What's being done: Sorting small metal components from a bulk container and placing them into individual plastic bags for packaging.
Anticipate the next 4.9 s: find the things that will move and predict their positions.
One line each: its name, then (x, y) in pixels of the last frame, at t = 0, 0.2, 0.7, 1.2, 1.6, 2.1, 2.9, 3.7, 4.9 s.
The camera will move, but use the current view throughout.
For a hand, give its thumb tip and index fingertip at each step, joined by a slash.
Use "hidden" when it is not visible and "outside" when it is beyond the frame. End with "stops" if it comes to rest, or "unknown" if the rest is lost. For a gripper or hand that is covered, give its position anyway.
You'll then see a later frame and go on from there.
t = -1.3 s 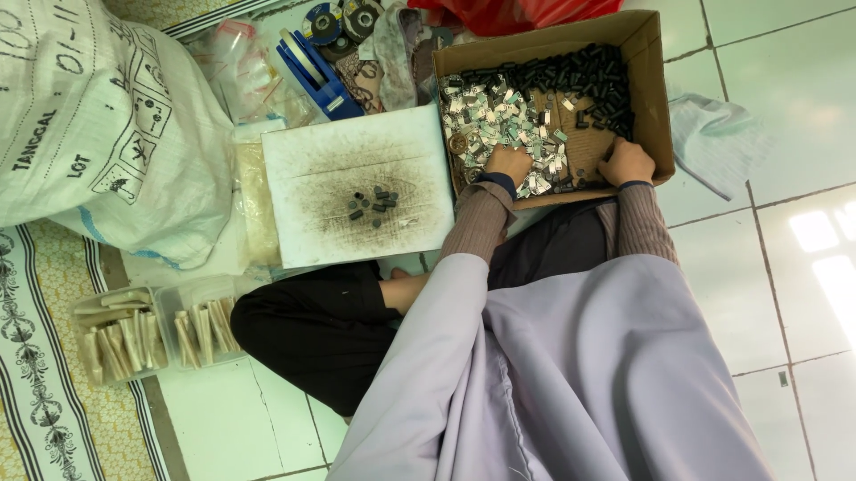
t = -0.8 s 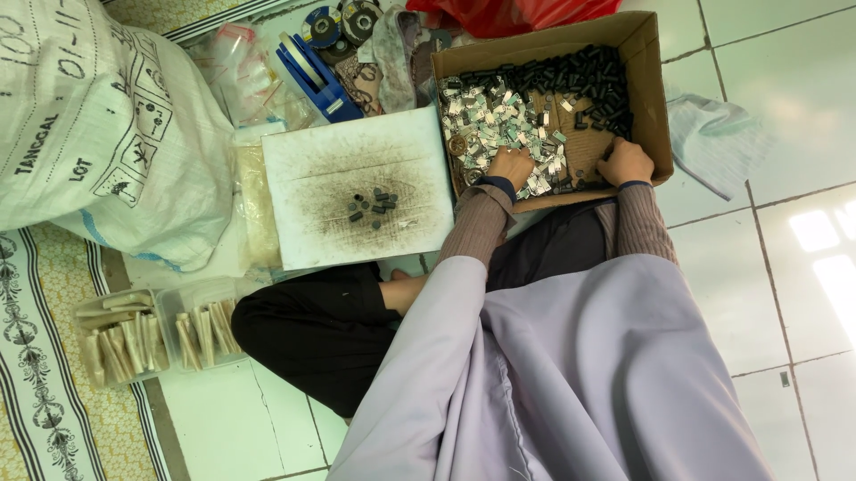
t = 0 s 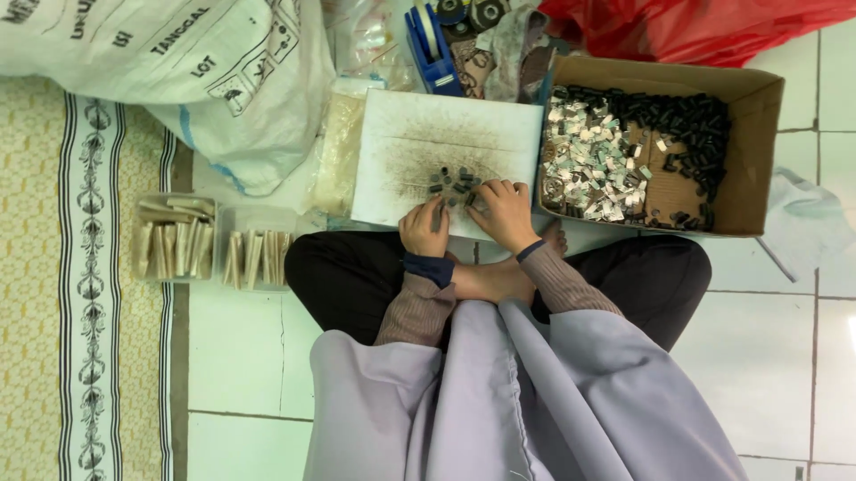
small black plastic cap: hidden hidden (690, 162) hidden hidden hidden (488, 180) hidden hidden
small black plastic cap: hidden hidden hidden hidden hidden hidden hidden (675, 151) (656, 157)
left hand: (445, 206)/(441, 199) (448, 196)/(446, 190) (612, 184)/(616, 170) (589, 190)/(590, 193) (589, 185)/(596, 187) (598, 191)/(600, 193) (452, 178)/(450, 170) (566, 172)/(569, 152) (634, 157)/(636, 156)
right hand: (472, 207)/(475, 189) (467, 204)/(467, 180) (672, 172)/(683, 162) (681, 215)/(698, 201) (685, 211)/(692, 202) (684, 208)/(700, 206) (491, 191)/(492, 172) (655, 152)/(663, 144) (643, 168)/(647, 160)

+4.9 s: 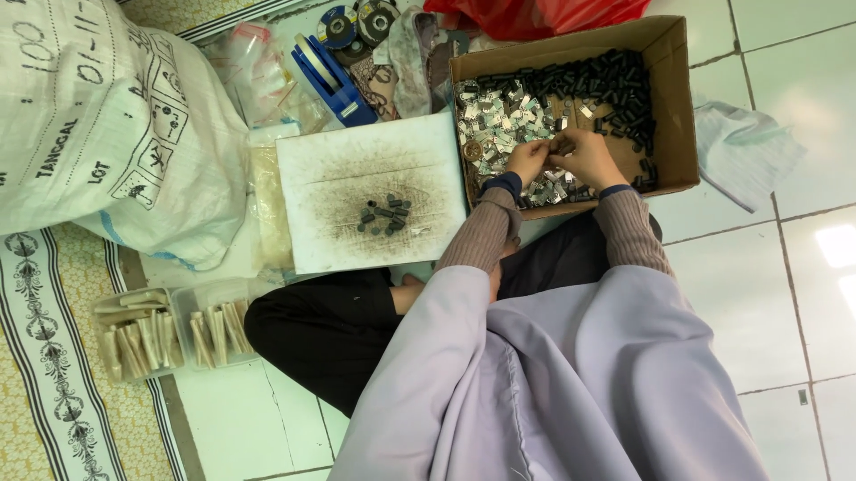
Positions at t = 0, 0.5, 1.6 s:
small black plastic cap: (560, 146) hidden (385, 222)
left hand: (547, 145)/(551, 142) (538, 154)/(542, 143) (365, 233)/(356, 210)
right hand: (551, 159)/(554, 150) (598, 142)/(609, 122) (389, 223)/(379, 210)

